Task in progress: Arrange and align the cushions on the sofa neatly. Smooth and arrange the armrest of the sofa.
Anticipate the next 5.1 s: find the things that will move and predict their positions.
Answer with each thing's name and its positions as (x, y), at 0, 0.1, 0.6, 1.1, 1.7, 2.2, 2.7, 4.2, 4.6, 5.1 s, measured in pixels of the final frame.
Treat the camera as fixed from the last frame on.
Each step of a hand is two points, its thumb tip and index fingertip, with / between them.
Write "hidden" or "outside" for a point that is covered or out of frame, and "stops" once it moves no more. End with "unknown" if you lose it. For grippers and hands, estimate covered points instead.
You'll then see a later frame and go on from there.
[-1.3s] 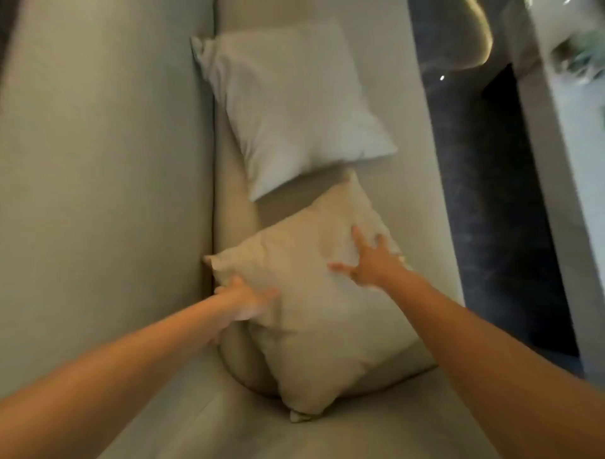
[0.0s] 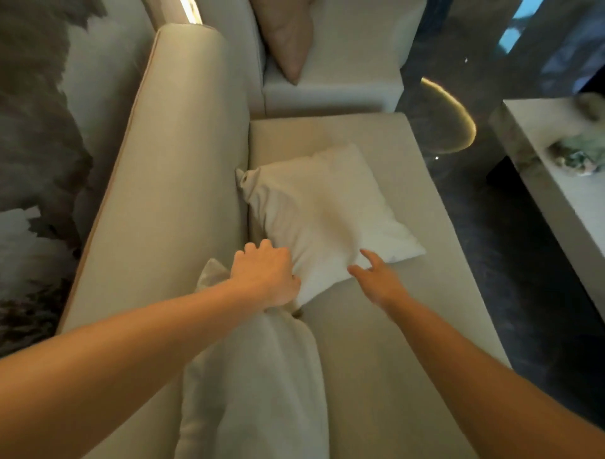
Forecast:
cream square cushion: (253, 379) (253, 379) (253, 379) (253, 379) outside (216, 370) stops
cream square cushion: (321, 218) (321, 218) (319, 221) (247, 177) (263, 153) stops
cream and tan sofa section with armrest: (340, 326) (340, 326) (340, 326) (340, 326) (340, 326) (340, 326) (352, 426) (300, 388) (311, 421) hidden
left hand: (296, 274)/(282, 259) (294, 261)/(276, 247) (302, 249)/(280, 219) (227, 177)/(223, 158) (171, 381)/(168, 367) outside outside outside outside unknown
right hand: (348, 267)/(361, 251) (346, 243)/(366, 221) (335, 236)/(361, 216) (274, 198)/(290, 206) (245, 404)/(255, 351) outside outside outside outside unknown

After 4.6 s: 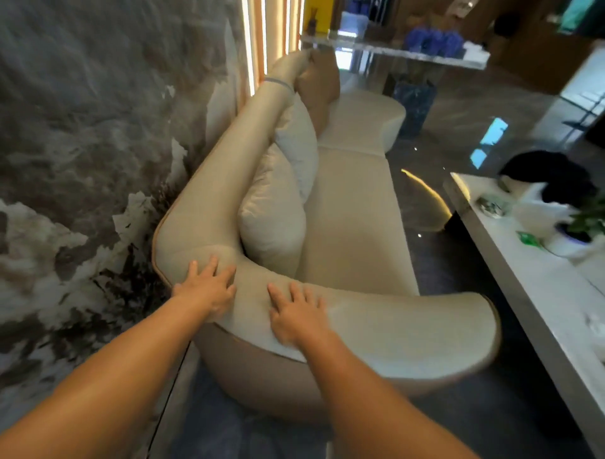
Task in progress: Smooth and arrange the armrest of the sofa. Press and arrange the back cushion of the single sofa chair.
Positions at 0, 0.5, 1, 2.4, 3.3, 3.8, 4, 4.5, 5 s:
cream and tan sofa section with armrest: (317, 251) outside stops
left hand: (235, 285)/(232, 266) outside unknown
right hand: (274, 310)/(273, 284) outside unknown

